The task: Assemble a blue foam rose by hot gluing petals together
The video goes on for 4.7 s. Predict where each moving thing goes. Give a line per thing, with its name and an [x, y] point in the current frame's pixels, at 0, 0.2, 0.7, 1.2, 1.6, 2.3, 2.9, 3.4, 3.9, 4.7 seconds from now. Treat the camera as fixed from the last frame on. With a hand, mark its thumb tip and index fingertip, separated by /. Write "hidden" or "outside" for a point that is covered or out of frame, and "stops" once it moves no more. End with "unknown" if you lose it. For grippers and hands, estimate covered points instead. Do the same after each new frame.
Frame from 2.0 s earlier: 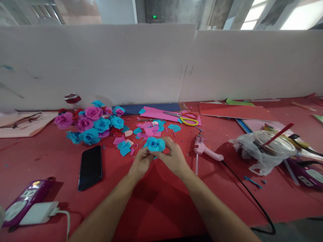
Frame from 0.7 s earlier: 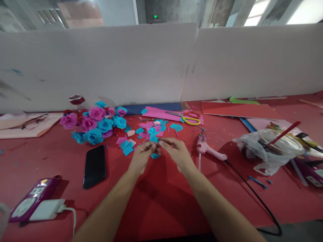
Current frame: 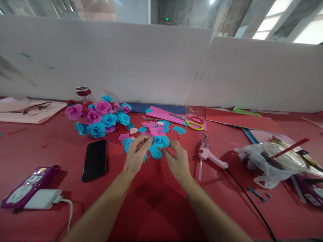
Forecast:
blue foam rose: [160, 142] [159, 142] [158, 147] [157, 148] [158, 146] [162, 142] [160, 144] [163, 144] [158, 145] [156, 143]
left hand: [152, 140]/[154, 143] [152, 140]/[153, 143] [153, 142]/[154, 142] [152, 140]/[153, 139] [154, 143]/[151, 132] [156, 147]/[155, 149] [155, 141]/[155, 143] [163, 152]/[165, 145] [154, 146]/[154, 151] [153, 146]/[152, 146]
right hand: [160, 147]/[159, 144] [160, 148]/[158, 146] [160, 151]/[158, 150] [160, 150]/[158, 150] [160, 150]/[160, 147] [164, 148]/[163, 145] [164, 148]/[164, 146] [166, 146]/[166, 145] [168, 145]/[162, 144] [169, 149]/[167, 142]

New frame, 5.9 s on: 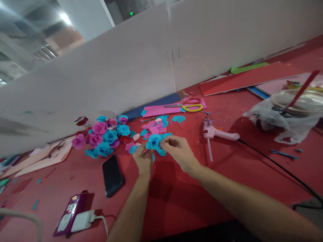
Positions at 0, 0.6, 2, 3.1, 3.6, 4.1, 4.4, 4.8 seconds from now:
right hand: [160, 143]/[161, 149] [160, 145]/[161, 149] [159, 145]/[161, 149] [166, 139]/[167, 146] [160, 144]/[161, 149] [158, 147]/[162, 149] [158, 145]/[160, 148] [158, 144]/[163, 146]

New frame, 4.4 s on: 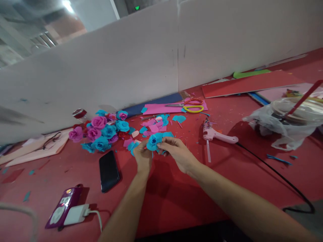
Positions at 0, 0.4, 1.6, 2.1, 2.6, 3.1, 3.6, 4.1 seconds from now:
blue foam rose: [154, 142] [155, 142] [157, 144] [158, 143] [155, 142] [154, 142] [152, 140] [142, 137]
left hand: [153, 144]/[154, 148] [153, 143]/[155, 144] [159, 145]/[157, 151] [156, 144]/[155, 152] [156, 144]/[156, 145] [157, 144]/[155, 147] [154, 142]/[154, 142] [146, 139]/[146, 140]
right hand: [159, 143]/[161, 146] [159, 142]/[163, 145] [162, 139]/[163, 146] [163, 140]/[165, 145] [161, 143]/[164, 148] [162, 142]/[163, 147] [166, 138]/[165, 142] [166, 146]/[164, 144]

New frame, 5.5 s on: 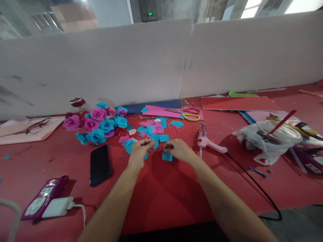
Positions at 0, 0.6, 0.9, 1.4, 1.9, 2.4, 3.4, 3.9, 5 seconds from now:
blue foam rose: [154, 139] [158, 137] [154, 141] [153, 140] [155, 136] [154, 138] [153, 142] [154, 141] [160, 140]
pink hot glue gun: [206, 142] [204, 141] [208, 144] [208, 156] [184, 138] [185, 143] [183, 166] [183, 163] [209, 138]
left hand: [156, 141]/[154, 141] [163, 150]/[161, 148] [166, 159]/[164, 155] [165, 155]/[161, 148] [161, 150]/[157, 147] [166, 154]/[163, 151] [163, 160]/[160, 157] [162, 162]/[160, 157] [162, 157]/[158, 153]
right hand: [166, 150]/[163, 151] [213, 149]/[208, 140] [211, 150]/[208, 144] [203, 164]/[205, 169] [172, 147]/[175, 146] [175, 149]/[179, 149] [181, 172]/[178, 170] [182, 170]/[184, 174] [179, 146]/[174, 139]

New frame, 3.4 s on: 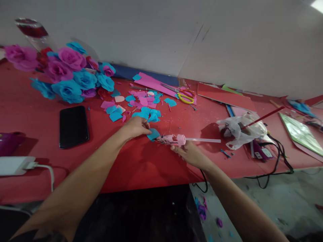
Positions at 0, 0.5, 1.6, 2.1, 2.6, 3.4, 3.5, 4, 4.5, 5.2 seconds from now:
blue foam rose: [143, 114] [144, 114] [153, 113] [145, 95] [139, 94] [144, 98] [144, 99] [150, 99] [152, 100] [151, 103]
pink hot glue gun: [174, 140] [175, 138] [200, 120] stops
blue foam petal: [153, 134] [153, 134] [155, 128] [172, 94] [166, 98] [165, 100] [165, 100] [164, 102] hidden hidden
left hand: [151, 134]/[148, 131] [150, 135]/[149, 131] [152, 131]/[149, 126] [145, 105]/[145, 109] [146, 103]/[146, 109] [151, 110]/[149, 114] [151, 110]/[149, 114] [153, 112]/[149, 115] [153, 111]/[153, 115] [153, 112]/[154, 111]
right hand: [170, 145]/[166, 144] [171, 144]/[171, 148] [171, 122]/[168, 115] [176, 93]/[174, 102] [170, 99]/[165, 104] [166, 101]/[163, 111] [166, 101]/[163, 112] [164, 102]/[162, 113] [164, 104]/[158, 110] [161, 111]/[157, 105]

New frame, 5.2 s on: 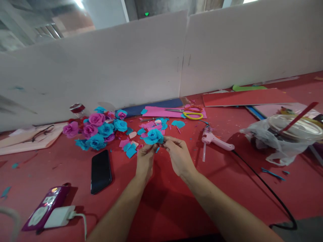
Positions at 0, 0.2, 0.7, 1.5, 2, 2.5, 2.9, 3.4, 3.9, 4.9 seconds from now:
blue foam rose: [154, 137] [153, 138] [153, 138] [153, 139] [154, 142] [154, 141] [146, 136] [153, 138] [152, 133] [153, 134]
pink hot glue gun: [211, 138] [211, 138] [211, 138] [211, 138] [211, 138] [211, 138] [211, 138] [211, 138] [211, 138] [203, 145]
left hand: [159, 144]/[160, 143] [158, 145]/[159, 143] [158, 145]/[158, 145] [156, 146]/[159, 146] [154, 148]/[156, 156] [156, 150]/[159, 156] [155, 148]/[158, 146] [158, 150]/[162, 151] [156, 144]/[159, 143] [153, 143]/[153, 141]
right hand: [164, 143]/[158, 140] [165, 146]/[156, 140] [160, 145]/[154, 141] [156, 144]/[154, 139] [154, 146]/[155, 152] [154, 145]/[153, 150] [152, 148]/[152, 137] [152, 147]/[154, 143] [175, 135]/[171, 132] [197, 152]/[196, 148]

